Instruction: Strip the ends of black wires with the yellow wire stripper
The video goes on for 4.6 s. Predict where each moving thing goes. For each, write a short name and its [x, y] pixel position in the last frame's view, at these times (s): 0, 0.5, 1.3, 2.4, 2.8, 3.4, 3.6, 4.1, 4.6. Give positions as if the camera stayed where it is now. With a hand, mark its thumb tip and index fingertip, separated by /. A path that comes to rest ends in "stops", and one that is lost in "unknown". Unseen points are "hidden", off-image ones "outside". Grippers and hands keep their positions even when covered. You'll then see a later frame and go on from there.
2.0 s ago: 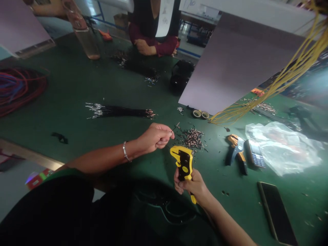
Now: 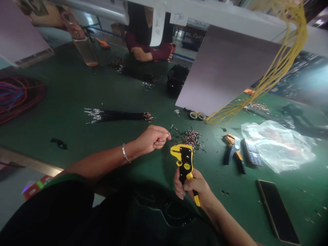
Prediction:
yellow and black wire stripper: [187, 166] [185, 167] [227, 163] [169, 167] [196, 145] [187, 138] [187, 138] [189, 143] [192, 146]
short black wire: [170, 131] [168, 129] [163, 119] [155, 110] [163, 120] [167, 126] [166, 124] [168, 136] [170, 152]
left hand: [169, 137]/[169, 139] [168, 135]/[168, 137] [164, 128]/[164, 129] [157, 118]/[160, 121] [161, 126]/[166, 129] [166, 131]/[169, 135] [168, 130]/[171, 133] [170, 141]/[173, 143] [171, 155]/[174, 156]
right hand: [185, 190]/[181, 182] [184, 193]/[179, 181] [204, 180]/[201, 169] [170, 177]/[167, 167] [180, 156]/[184, 145] [171, 145]/[174, 141] [173, 144]/[175, 141] [178, 148]/[179, 143] [181, 154]/[181, 150]

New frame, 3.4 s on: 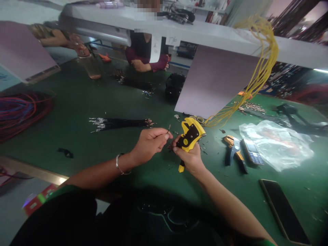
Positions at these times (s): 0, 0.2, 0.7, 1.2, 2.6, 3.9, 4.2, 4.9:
yellow and black wire stripper: [188, 140] [188, 140] [190, 145] [192, 148] [184, 156] [186, 157] [184, 157] [180, 161]
short black wire: [169, 131] [167, 128] [170, 140] [173, 155] [171, 145] [174, 150] [175, 152] hidden
left hand: [168, 135]/[171, 138] [169, 134]/[172, 136] [171, 144]/[175, 146] [173, 158]/[176, 158] [171, 146]/[170, 149] [174, 151]/[173, 153] [175, 153]/[174, 156] [174, 160]/[173, 164]
right hand: [173, 148]/[176, 144] [175, 147]/[177, 144] [180, 151]/[180, 146] [182, 156]/[183, 152] [181, 175]/[176, 156] [183, 176]/[176, 157] [182, 175]/[176, 162] [179, 173]/[178, 156]

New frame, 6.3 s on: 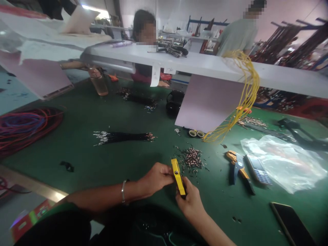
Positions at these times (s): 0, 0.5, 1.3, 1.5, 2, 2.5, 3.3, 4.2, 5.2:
yellow and black wire stripper: [179, 180] [177, 180] [177, 179] [177, 179] [178, 178] [176, 179] [177, 176] [188, 175] [172, 184]
short black wire: hidden hidden hidden hidden hidden hidden [171, 178] [166, 162] [163, 158]
left hand: [178, 181]/[179, 184] [179, 182]/[179, 185] [178, 183]/[181, 184] [178, 182]/[180, 184] [174, 181]/[171, 185] [172, 179]/[168, 185] [170, 178]/[169, 186] [166, 163]/[164, 165] [163, 158]/[162, 161]
right hand: [179, 193]/[177, 187] [179, 193]/[177, 191] [177, 189]/[177, 190] [178, 190]/[178, 190] [177, 193]/[178, 193] [177, 195]/[176, 193] [178, 193]/[177, 191] [183, 188]/[183, 181] [177, 191]/[178, 183]

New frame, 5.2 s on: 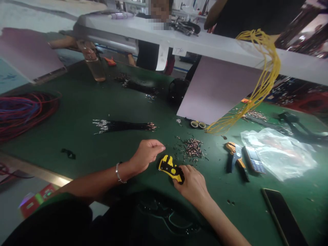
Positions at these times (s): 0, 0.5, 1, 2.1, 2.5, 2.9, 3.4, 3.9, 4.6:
short black wire: [166, 147] [174, 166] [175, 171] [175, 172] [172, 158] [169, 144] [171, 147] [167, 147] [161, 147]
left hand: [165, 148]/[164, 150] [170, 165]/[168, 173] [170, 171]/[166, 179] [171, 174]/[165, 180] [171, 174]/[170, 181] [167, 146]/[166, 149] [170, 149]/[167, 152] [167, 150]/[163, 153] [160, 149]/[158, 152]
right hand: [177, 178]/[179, 171] [181, 168]/[177, 162] [182, 174]/[178, 180] [182, 171]/[181, 179] [199, 161]/[197, 165] [190, 160]/[186, 160] [193, 156]/[191, 159] [193, 158]/[190, 162] [195, 174]/[194, 183]

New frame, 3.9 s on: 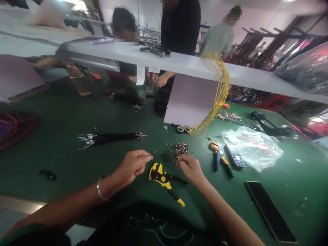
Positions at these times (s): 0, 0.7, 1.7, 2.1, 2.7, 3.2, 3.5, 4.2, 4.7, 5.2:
yellow and black wire stripper: [164, 180] [164, 180] [179, 164] [187, 159] [177, 166] [177, 165] [175, 166] [174, 166] [169, 173] [168, 173]
short black wire: [154, 154] [148, 155] [149, 149] [159, 152] [163, 158] [160, 159] [162, 163] [166, 165] hidden hidden
left hand: [154, 157]/[151, 161] [148, 157]/[146, 161] [149, 151]/[147, 154] [158, 154]/[157, 157] [161, 159]/[162, 162] [159, 161]/[159, 164] [160, 165]/[162, 170] [163, 169]/[167, 174] [167, 173]/[162, 181] [170, 175]/[162, 181]
right hand: [181, 163]/[178, 166] [183, 178]/[184, 187] [189, 177]/[174, 169] [189, 182]/[176, 159] [174, 184]/[169, 165] [174, 187]/[167, 167] [173, 185]/[165, 172] [172, 184]/[167, 175] [172, 182]/[172, 163] [173, 183]/[172, 165]

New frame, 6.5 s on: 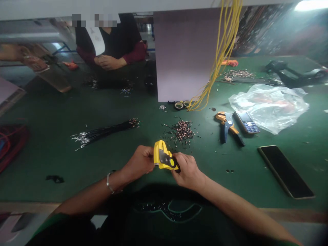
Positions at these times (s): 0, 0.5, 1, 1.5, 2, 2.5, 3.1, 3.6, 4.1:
yellow and black wire stripper: [167, 159] [181, 145] [180, 147] [177, 152] [176, 155] [176, 156] [176, 157] stops
short black wire: hidden [166, 149] [161, 142] [154, 141] [156, 144] stops
left hand: [159, 164]/[158, 166] [164, 153]/[166, 151] [159, 145]/[160, 144] [152, 143]/[154, 142] [154, 144]/[155, 145] [155, 145]/[156, 145] [155, 146]/[157, 146] stops
right hand: [176, 166]/[172, 160] [178, 157]/[177, 153] [177, 162]/[173, 151] [180, 172]/[168, 159] [179, 175]/[167, 162] [178, 176]/[167, 164] [178, 177]/[167, 164] [177, 176]/[168, 166] [176, 178]/[168, 168]

